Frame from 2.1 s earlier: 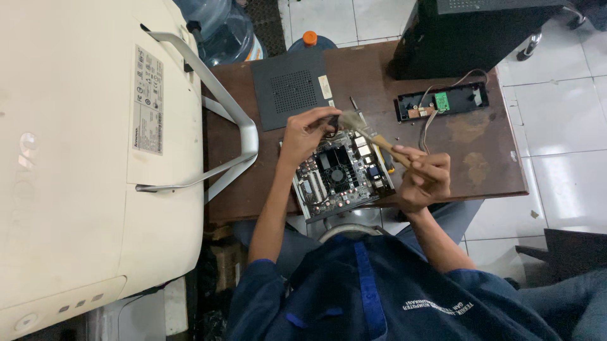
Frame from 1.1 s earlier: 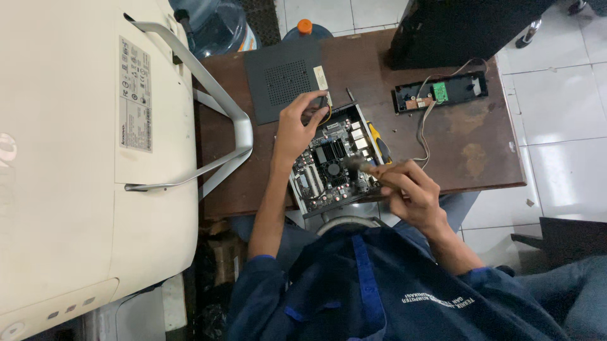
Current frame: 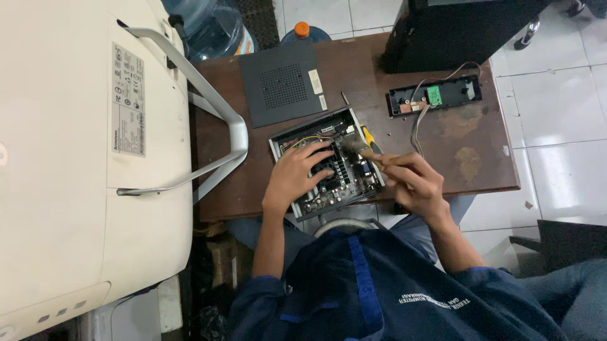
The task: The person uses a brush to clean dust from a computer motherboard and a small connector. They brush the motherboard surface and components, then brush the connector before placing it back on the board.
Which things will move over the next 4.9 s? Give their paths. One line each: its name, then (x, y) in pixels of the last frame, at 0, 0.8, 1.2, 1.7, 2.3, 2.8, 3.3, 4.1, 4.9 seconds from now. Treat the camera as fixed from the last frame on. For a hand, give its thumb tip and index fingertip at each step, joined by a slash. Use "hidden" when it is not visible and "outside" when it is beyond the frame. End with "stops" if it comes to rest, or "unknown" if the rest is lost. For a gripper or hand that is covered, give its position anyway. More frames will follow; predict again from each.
wooden-handled paintbrush: (376, 157) (368, 179) (381, 201) (379, 186) (353, 170) (332, 188) (323, 194) (316, 160) (316, 162)
left hand: (332, 171)/(334, 153) (331, 164)/(331, 145) (331, 163)/(330, 146) (261, 168)/(269, 157) (320, 219)/(297, 182) (317, 215)/(297, 192) stops
right hand: (383, 174)/(381, 170) (364, 200)/(362, 195) (385, 216)/(381, 212) (385, 199)/(379, 195) (383, 185)/(374, 178) (349, 189)/(343, 190) (328, 195)/(325, 197) (319, 168)/(309, 171) (326, 165)/(315, 170)

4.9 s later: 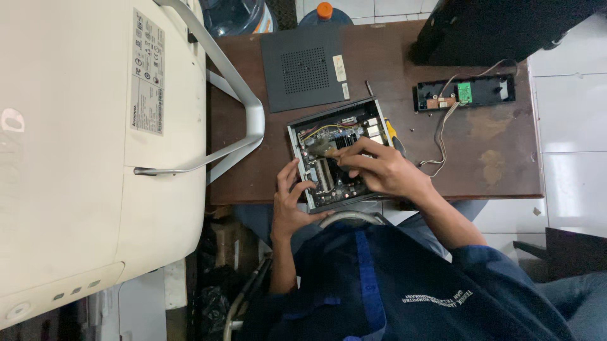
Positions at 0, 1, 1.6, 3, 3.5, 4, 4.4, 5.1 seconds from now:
wooden-handled paintbrush: (341, 156) (366, 151) (383, 159) (401, 190) (346, 174) (346, 173) (353, 193) (421, 129)
right hand: (351, 161)/(339, 165) (377, 162)/(370, 165) (389, 175)/(382, 173) (411, 204)/(400, 198) (353, 201)/(349, 194) (360, 183)/(348, 189) (368, 191)/(355, 201) (435, 153)/(431, 149)

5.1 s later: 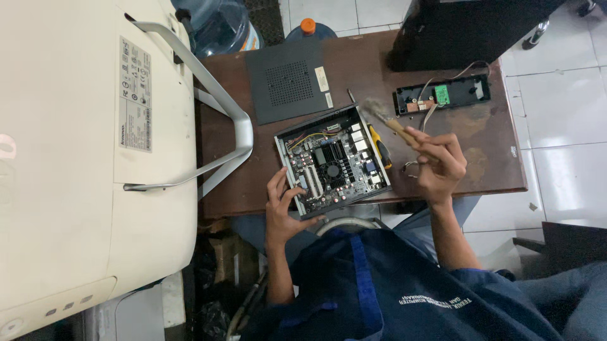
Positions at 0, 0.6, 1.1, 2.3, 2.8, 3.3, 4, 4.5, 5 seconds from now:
wooden-handled paintbrush: (400, 131) (376, 122) stops
black cable with small white connector: hidden hidden (317, 197) (317, 197) (317, 197) (315, 187) (312, 171) (334, 173) (343, 188)
left hand: (323, 215)/(304, 191) (299, 203)/(306, 183) (293, 167)/(276, 145) (294, 172)/(296, 154) (294, 173)/(297, 158) (295, 173)/(297, 171) (310, 180)/(310, 166) (340, 178)/(340, 149) (349, 182)/(358, 173)
right hand: (414, 153)/(411, 149) (380, 146)/(378, 137) (381, 134)/(377, 131) (338, 189)/(324, 154) (338, 185)/(330, 163) (312, 208)/(308, 187) (328, 192)/(324, 173) (417, 158)/(421, 146) (408, 159)/(410, 148)

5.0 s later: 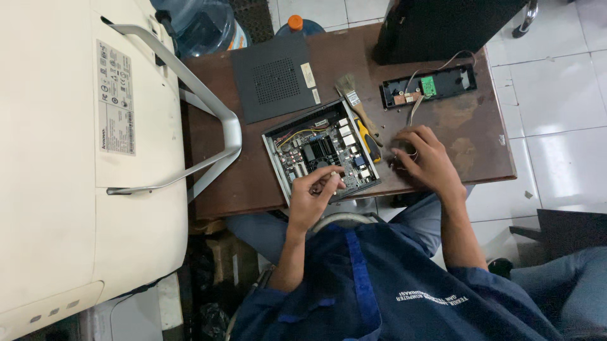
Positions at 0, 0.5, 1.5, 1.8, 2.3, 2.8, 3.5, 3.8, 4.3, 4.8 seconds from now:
wooden-handled paintbrush: (360, 111) (360, 111) (412, 129) (424, 168) (401, 189) (401, 184) (407, 175) (403, 185) (403, 179) (406, 178)
right hand: (394, 151)/(395, 139) (367, 131)/(363, 111) (418, 130)/(424, 126) (440, 174)/(447, 164) (408, 197)/(409, 189) (409, 190)/(411, 184) (420, 178)/(424, 171) (417, 188)/(418, 180) (411, 183)/(413, 176) (416, 184)/(423, 177)

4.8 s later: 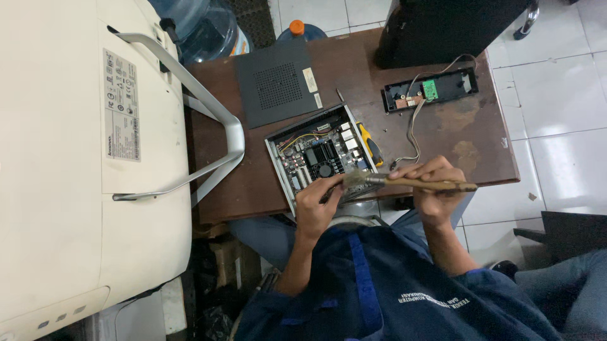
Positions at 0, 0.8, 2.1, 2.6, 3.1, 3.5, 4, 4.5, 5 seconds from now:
wooden-handled paintbrush: (410, 183) (408, 181) (409, 190) (410, 183) (411, 186) (417, 190) (439, 142) (418, 151) (411, 149)
black cable with small white connector: (334, 188) (335, 187) (337, 188) (337, 187) (340, 186) (341, 183) (308, 180) stops
left hand: (342, 184)/(345, 174) (343, 183)/(345, 173) (343, 187)/(347, 179) (344, 184)/(346, 176) (345, 184)/(348, 176) (349, 183)/(348, 173) (270, 161)/(265, 140) (275, 154)/(275, 139) (272, 157)/(272, 141)
right hand: (420, 189)/(426, 182) (424, 184)/(424, 178) (424, 196)/(426, 187) (421, 188)/(426, 182) (423, 187)/(427, 181) (437, 190)/(438, 181) (456, 143)/(465, 146) (424, 155)/(438, 147) (401, 129)/(408, 129)

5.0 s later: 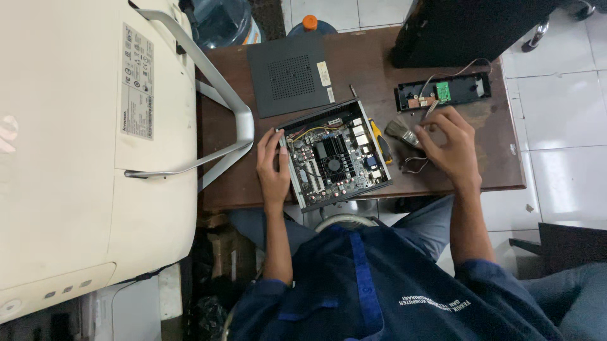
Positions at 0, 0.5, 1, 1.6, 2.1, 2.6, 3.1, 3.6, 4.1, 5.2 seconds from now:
left hand: (282, 148)/(283, 132) (324, 175)/(313, 159) (335, 173)/(317, 154) (341, 170)/(312, 151) (337, 170)/(310, 148) (337, 170)/(310, 148) (340, 160)/(313, 144) stops
right hand: (413, 127)/(420, 128) (300, 137)/(294, 131) (295, 138)/(300, 140) (288, 140)/(290, 138) (283, 141)/(293, 137) (283, 143)/(289, 139) (287, 141)/(295, 139) (284, 142)/(293, 139) (285, 144)/(288, 141) (300, 135)/(300, 134)

